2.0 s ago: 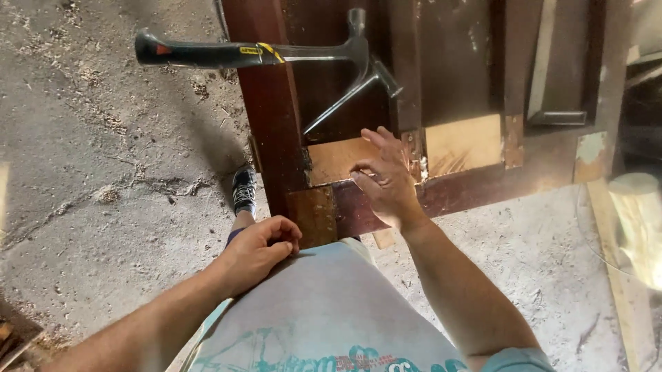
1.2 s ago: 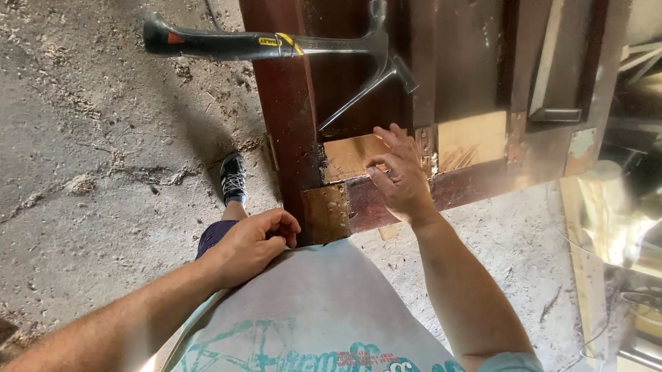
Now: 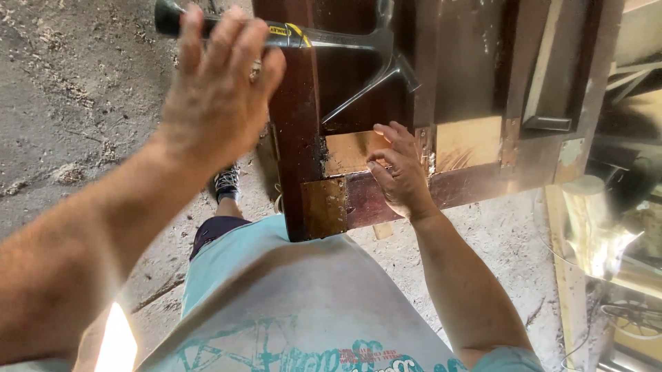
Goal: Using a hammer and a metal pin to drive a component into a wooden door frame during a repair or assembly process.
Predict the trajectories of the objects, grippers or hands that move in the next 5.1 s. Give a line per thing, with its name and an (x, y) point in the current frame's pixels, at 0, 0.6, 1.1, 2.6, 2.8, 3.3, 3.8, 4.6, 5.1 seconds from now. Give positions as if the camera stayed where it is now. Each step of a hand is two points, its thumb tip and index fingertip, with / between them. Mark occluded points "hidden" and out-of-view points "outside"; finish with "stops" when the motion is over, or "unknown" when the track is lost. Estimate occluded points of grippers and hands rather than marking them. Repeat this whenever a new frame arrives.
claw hammer with black and yellow grip: (291, 36) (298, 53) (294, 192) (304, 200) (305, 200) (307, 198) (306, 191) (304, 194) (302, 202)
left hand: (257, 77)/(278, 49) (253, 78)/(246, 60) (261, 250)/(258, 239) (272, 250)/(270, 245) (274, 250)/(268, 247) (273, 247)/(267, 244) (270, 244)/(269, 223) (276, 247)/(264, 248) (274, 252)/(258, 259)

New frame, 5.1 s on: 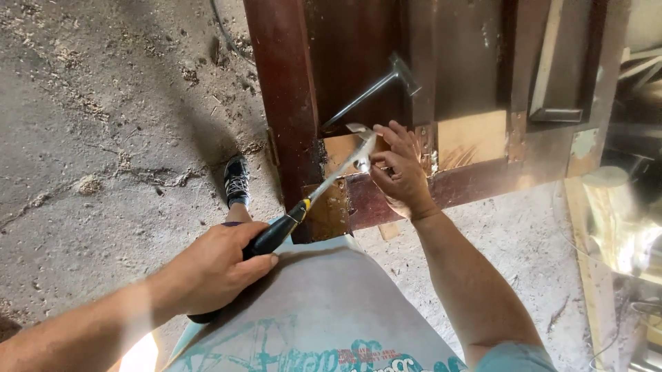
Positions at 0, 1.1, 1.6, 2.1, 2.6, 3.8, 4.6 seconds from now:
left hand: (277, 256)/(263, 263) (280, 254)/(279, 242) (277, 253)/(275, 240) (278, 253)/(272, 247) (282, 253)/(284, 229) (285, 255)/(278, 248) (277, 266)/(277, 259)
right hand: (367, 165)/(369, 164) (388, 151)/(382, 136) (389, 153)/(380, 136) (389, 155)/(381, 136) (391, 154)/(383, 135) (393, 152)/(383, 141) (389, 148)/(383, 137)

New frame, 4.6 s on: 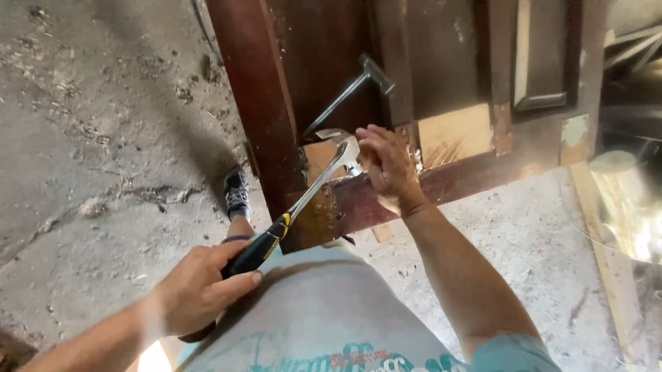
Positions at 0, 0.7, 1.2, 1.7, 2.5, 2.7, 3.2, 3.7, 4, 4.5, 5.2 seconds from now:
claw hammer with black and yellow grip: (284, 220) (214, 231) (196, 224) (223, 218) (226, 229) (226, 229) (228, 229) (265, 201) (265, 205) (242, 191) (248, 205)
T-shaped metal socket wrench: (349, 92) (331, 89) (365, 99) (374, 177) (377, 174) (377, 174) (378, 171) (378, 171) (377, 177) (378, 164) (380, 168)
left hand: (256, 277)/(259, 270) (200, 296)/(207, 278) (180, 289)/(192, 268) (196, 281)/(208, 257) (203, 289)/(214, 275) (202, 289)/(215, 266) (203, 287)/(212, 275) (226, 265)/(234, 247) (225, 265)/(233, 255) (208, 259)/(212, 249) (215, 269)/(221, 261)
right hand: (367, 152)/(359, 142) (324, 88)/(328, 108) (354, 120)/(360, 114) (379, 198)/(377, 169) (384, 196)/(378, 166) (384, 195)/(379, 165) (387, 191)/(378, 162) (388, 189)/(379, 165) (388, 197)/(379, 173) (390, 185)/(379, 158) (391, 187)/(378, 160)

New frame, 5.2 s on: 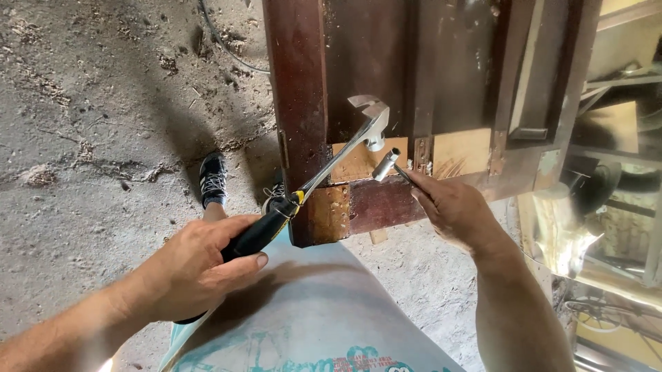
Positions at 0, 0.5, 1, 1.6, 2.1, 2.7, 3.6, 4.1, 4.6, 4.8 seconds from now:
claw hammer with black and yellow grip: (297, 198) (297, 199) (300, 199) (310, 191) (296, 187) (293, 198) (287, 202) (280, 211) stops
T-shaped metal socket wrench: (403, 176) (401, 175) (400, 174) (401, 176) (399, 184) (391, 174) (394, 157) (387, 169) stops
left hand: (262, 260)/(263, 253) (262, 260)/(271, 244) (263, 257)/(263, 253) (271, 244)/(267, 248) (263, 243)/(273, 226) (263, 250)/(271, 234) (257, 256)/(258, 249) (250, 263)/(257, 238) stops
right hand: (416, 195)/(404, 168) (415, 194)/(405, 169) (414, 194)/(403, 169) (415, 194)/(402, 168) (408, 199)/(405, 194) (396, 180)/(385, 187) (371, 157)/(378, 166) (378, 179)/(373, 170) (384, 181)/(378, 167) (384, 179)/(376, 167)

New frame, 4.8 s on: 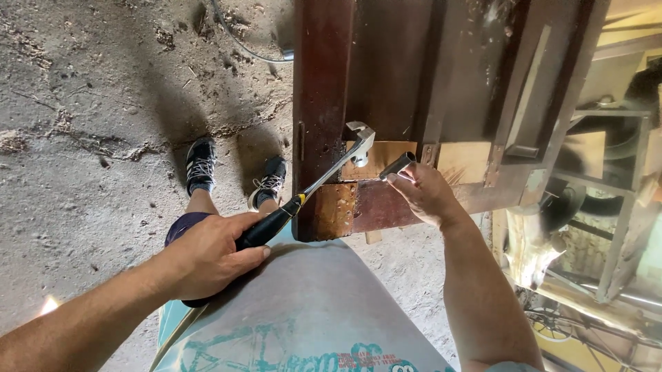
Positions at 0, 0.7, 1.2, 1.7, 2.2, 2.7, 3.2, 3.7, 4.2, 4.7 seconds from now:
claw hammer with black and yellow grip: (300, 199) (302, 199) (326, 177) (354, 169) (356, 168) (365, 165) (367, 157) (359, 151) (361, 158) (361, 157)
left hand: (268, 247)/(271, 231) (270, 249)/(273, 226) (285, 225)/(285, 210) (308, 212)/(309, 193) (311, 211)/(312, 186) (315, 204)/(315, 196) (309, 196)/(311, 188) (309, 203)/(301, 209) (307, 206)/(308, 208) (306, 200)/(293, 206)
right hand: (395, 181)/(388, 168) (393, 180)/(388, 165) (395, 183)/(388, 173) (391, 179)/(401, 188) (393, 179)/(399, 188) (392, 182)/(401, 190) (394, 180)/(395, 188) (393, 178)/(401, 189) (390, 177)/(387, 184) (390, 177)/(393, 186)

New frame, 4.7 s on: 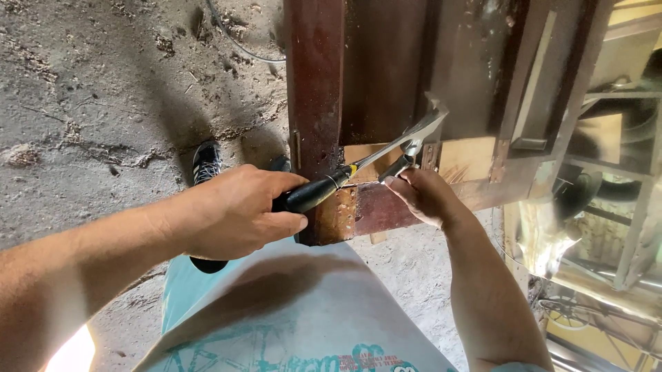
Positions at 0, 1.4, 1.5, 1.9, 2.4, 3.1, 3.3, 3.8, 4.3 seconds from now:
claw hammer with black and yellow grip: (350, 170) (332, 156) (331, 161) (330, 172) (334, 174) (349, 181) (343, 166) (318, 221) (350, 241)
T-shaped metal socket wrench: (398, 170) (401, 175) (400, 175) (396, 174) (397, 174) (397, 175) (420, 175) (422, 209) (428, 215)
left hand: (295, 217)/(283, 222) (282, 214)/(291, 185) (278, 218)/(288, 188) (274, 225)/(287, 194) (281, 227)/(293, 197) (298, 231)/(304, 208) (287, 221)/(301, 192) (279, 269)/(288, 235) (336, 291)/(331, 252)
right hand: (388, 180)/(392, 188) (384, 183)/(401, 199) (382, 184)/(399, 198) (380, 181)/(395, 195) (383, 183)/(394, 192) (383, 192)/(393, 201) (404, 185)/(411, 201) (403, 213)/(400, 206) (417, 211)/(416, 223)

